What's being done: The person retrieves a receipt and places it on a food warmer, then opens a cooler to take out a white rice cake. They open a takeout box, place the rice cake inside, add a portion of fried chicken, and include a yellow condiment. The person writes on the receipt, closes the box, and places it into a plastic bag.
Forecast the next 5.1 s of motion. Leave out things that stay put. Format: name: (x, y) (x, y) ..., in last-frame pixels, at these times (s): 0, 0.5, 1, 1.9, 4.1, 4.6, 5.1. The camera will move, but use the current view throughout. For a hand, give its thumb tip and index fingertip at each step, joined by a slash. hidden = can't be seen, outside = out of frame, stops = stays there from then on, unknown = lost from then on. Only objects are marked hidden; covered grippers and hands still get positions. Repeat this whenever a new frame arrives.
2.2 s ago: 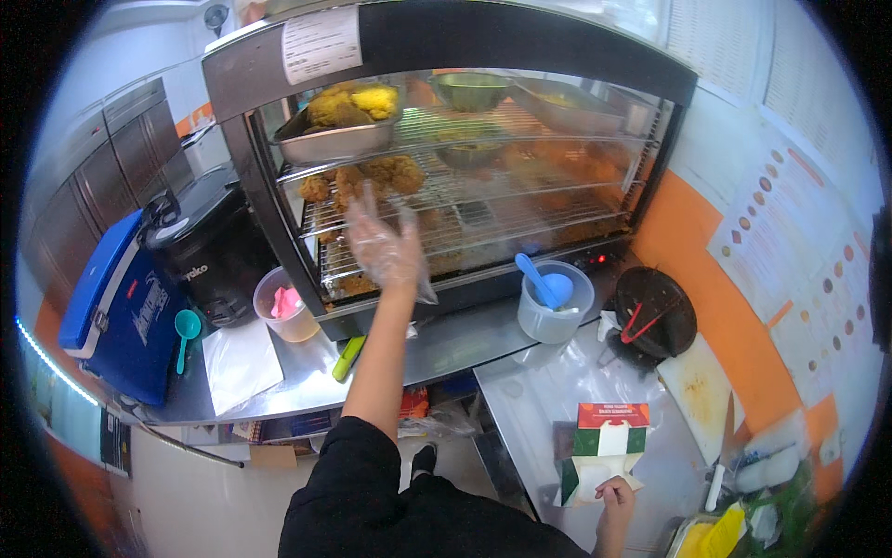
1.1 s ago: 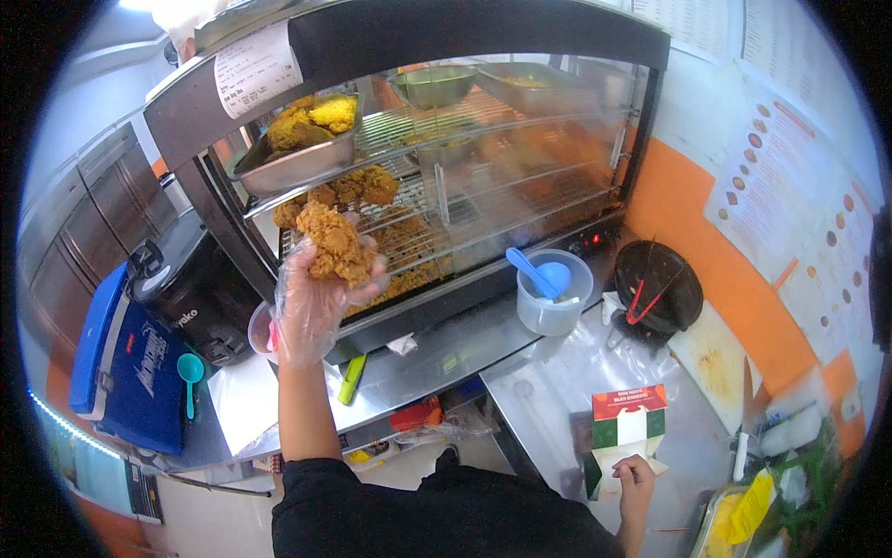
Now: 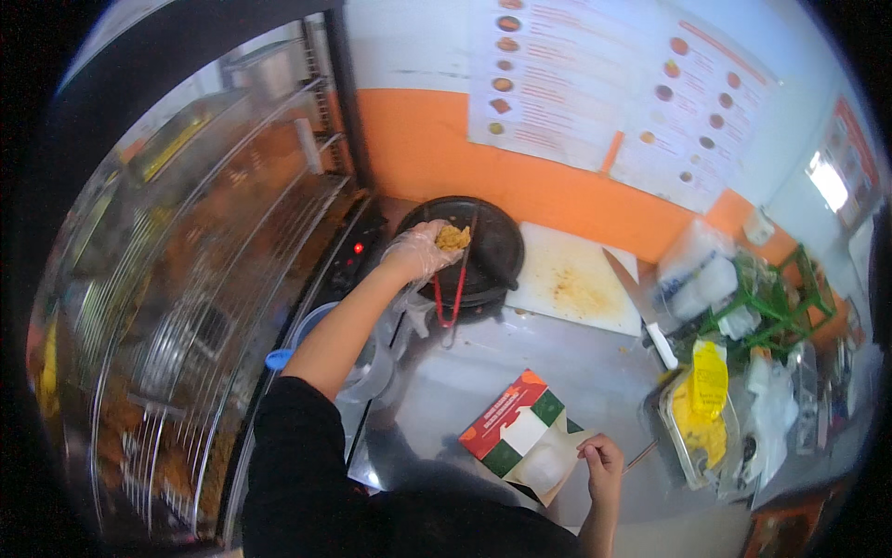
fried chicken piece: (452, 239) (468, 255) (449, 270) (450, 256) stops
black stone pestle: (493, 268) (493, 268) (487, 255) (499, 206) (499, 241) (455, 263) (475, 235)
red-handled tongs: (450, 286) (404, 245) (389, 242) (375, 246) stops
sliding glass door: (209, 265) (209, 265) (209, 265) (201, 286) hidden (144, 411) (144, 411)
left hand: (462, 255)/(446, 226) (476, 271)/(458, 245) (443, 288)/(441, 250) (192, 387)/(163, 370) unknown
right hand: (585, 445)/(581, 450) (585, 424)/(582, 428) (493, 284)/(501, 257) (494, 244)/(507, 208) (499, 258)/(503, 235) (472, 272)/(470, 248) (483, 251)/(490, 224)

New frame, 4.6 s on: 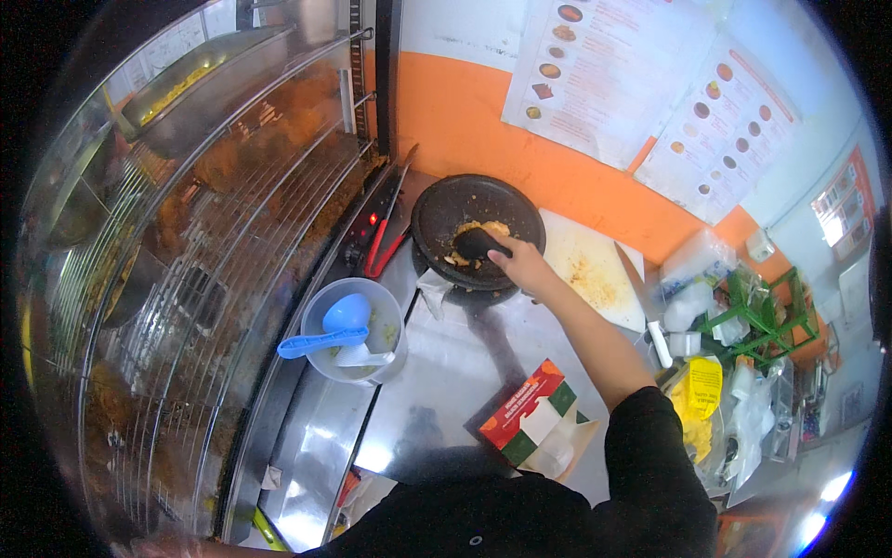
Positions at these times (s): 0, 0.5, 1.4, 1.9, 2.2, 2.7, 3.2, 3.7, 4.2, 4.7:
black stone pestle: (478, 244) (501, 217) (536, 242) (538, 241) (538, 241) (545, 234) (544, 240) (550, 214) (503, 224) (544, 212)
right hand: (494, 255)/(492, 230) (507, 235)/(515, 208) (528, 268)/(555, 235) (532, 261)/(560, 238) (537, 255)/(545, 240) (548, 250)/(550, 237) (548, 259)/(552, 244) (541, 243)/(556, 212) (506, 227)/(508, 202) (544, 233)/(555, 210)

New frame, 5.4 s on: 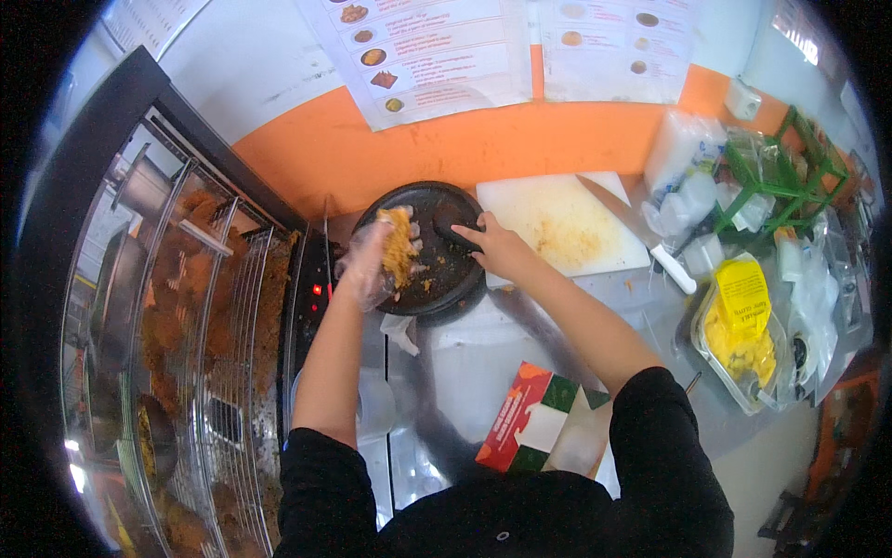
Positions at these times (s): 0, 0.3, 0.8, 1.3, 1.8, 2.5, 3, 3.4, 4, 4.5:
fried chicken piece: (397, 246) (393, 293) (584, 399) (596, 412) (552, 388) stops
red and green takeout box: (544, 425) (544, 425) (548, 417) (536, 388) (550, 406) (550, 406) (490, 420) (530, 409) (548, 413) (548, 413)
white paper receipt: hidden hidden hidden hidden hidden hidden (587, 401) (584, 469) (574, 467) (574, 467)
left hand: (397, 224)/(410, 218) (375, 275)/(410, 256) (593, 416)/(593, 391) (590, 415)/(590, 398) (589, 463)/(597, 443) (523, 472)/(527, 455) (518, 480)/(526, 470) (563, 454)/(572, 441) (654, 426)/(667, 409) (680, 413)/(687, 391)
right hand: (476, 256)/(462, 228) (579, 337)/(574, 306) (610, 393)/(612, 389) (609, 398)/(611, 395) (583, 341)/(582, 327) unknown

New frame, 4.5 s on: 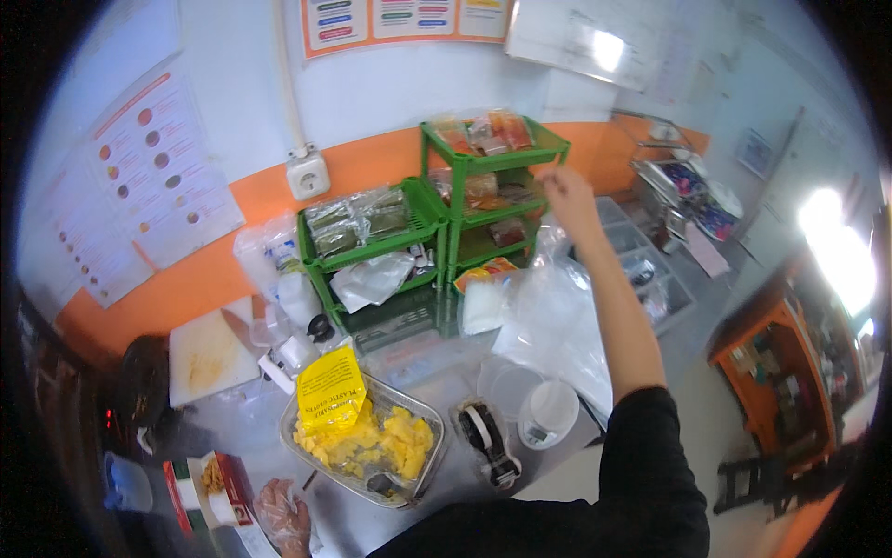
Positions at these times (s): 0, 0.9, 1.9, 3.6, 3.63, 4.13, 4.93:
red sauce packet: (511, 130) (535, 98) (395, 216) (204, 503) stops
yellow plastic glove bag: (332, 391) (332, 391) (332, 391) (326, 367) (329, 362) (322, 410) (322, 410)
metal measuring scoop: (382, 485) (382, 485) (382, 485) (384, 484) (384, 484) (371, 473) (399, 432)
left hand: (297, 503)/(287, 484) (369, 516)/(357, 498) outside (336, 433)/(341, 409) (337, 422)/(340, 397) (330, 428)/(314, 398) (319, 451)/(309, 431)
right hand: (545, 185)/(538, 177) (533, 95)/(532, 87) (390, 203)/(387, 193) (415, 493)/(424, 483) (415, 494)/(425, 483) (408, 479)/(417, 469) (428, 459)/(428, 449)

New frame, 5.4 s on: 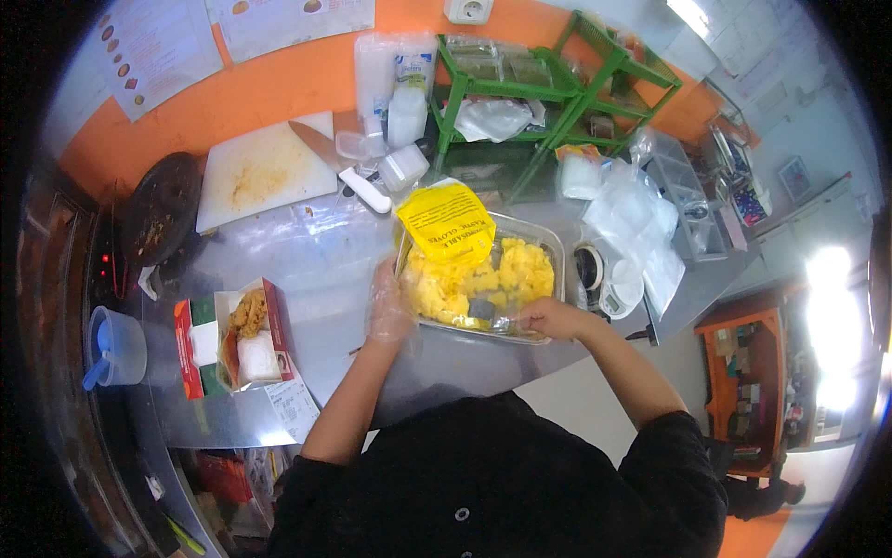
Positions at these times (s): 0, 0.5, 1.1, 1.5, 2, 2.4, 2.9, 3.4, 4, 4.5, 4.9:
metal measuring scoop: (484, 308) (480, 310) (474, 301) (472, 289) (467, 297) (486, 298) (484, 300) (510, 301) (563, 248) (379, 326) (345, 351)
left hand: (406, 280)/(398, 260) (473, 318)/(468, 279) (458, 305)/(465, 270) (477, 313)/(457, 276) unknown
right hand: (523, 326)/(518, 327) (508, 315)/(509, 313) (507, 309)/(501, 300) (503, 301)/(495, 289) (500, 309)/(494, 303) (520, 299)/(516, 295) (518, 295)/(510, 293) (543, 296)/(535, 296) (590, 263)/(582, 263) (417, 332)/(409, 332) (379, 357)/(372, 354)

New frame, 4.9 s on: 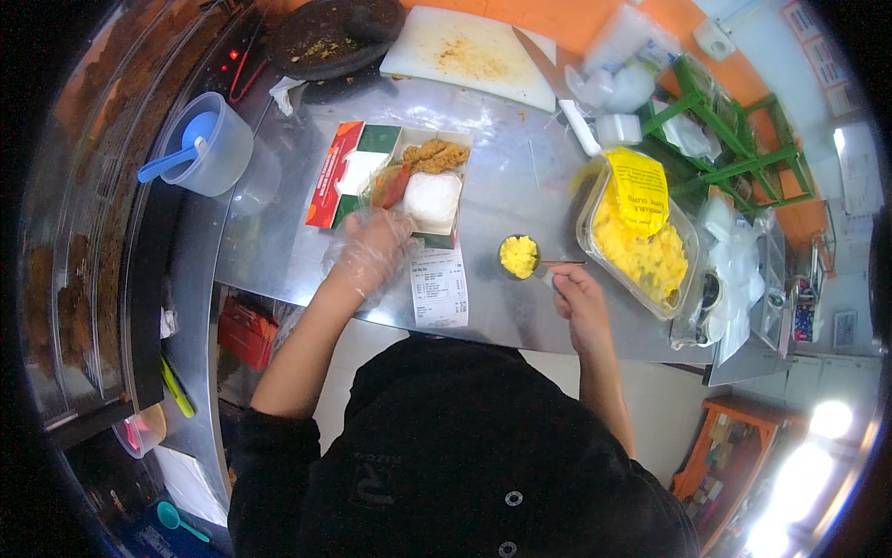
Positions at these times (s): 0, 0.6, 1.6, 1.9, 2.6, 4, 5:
metal measuring scoop: (520, 257) (508, 231) (508, 208) (679, 296) (656, 280) stops
left hand: (405, 245)/(405, 238) (425, 250)/(426, 248) (424, 255)/(433, 236) (413, 266)/(431, 234) (371, 243)/(480, 237) (251, 381)/(260, 354) (185, 243)/(176, 233)
right hand: (556, 277)/(549, 271) (525, 270)/(522, 256) (520, 247)/(524, 239) (683, 320)/(687, 316) (590, 273)/(584, 232) (440, 337)/(423, 327) (575, 281)/(578, 264)

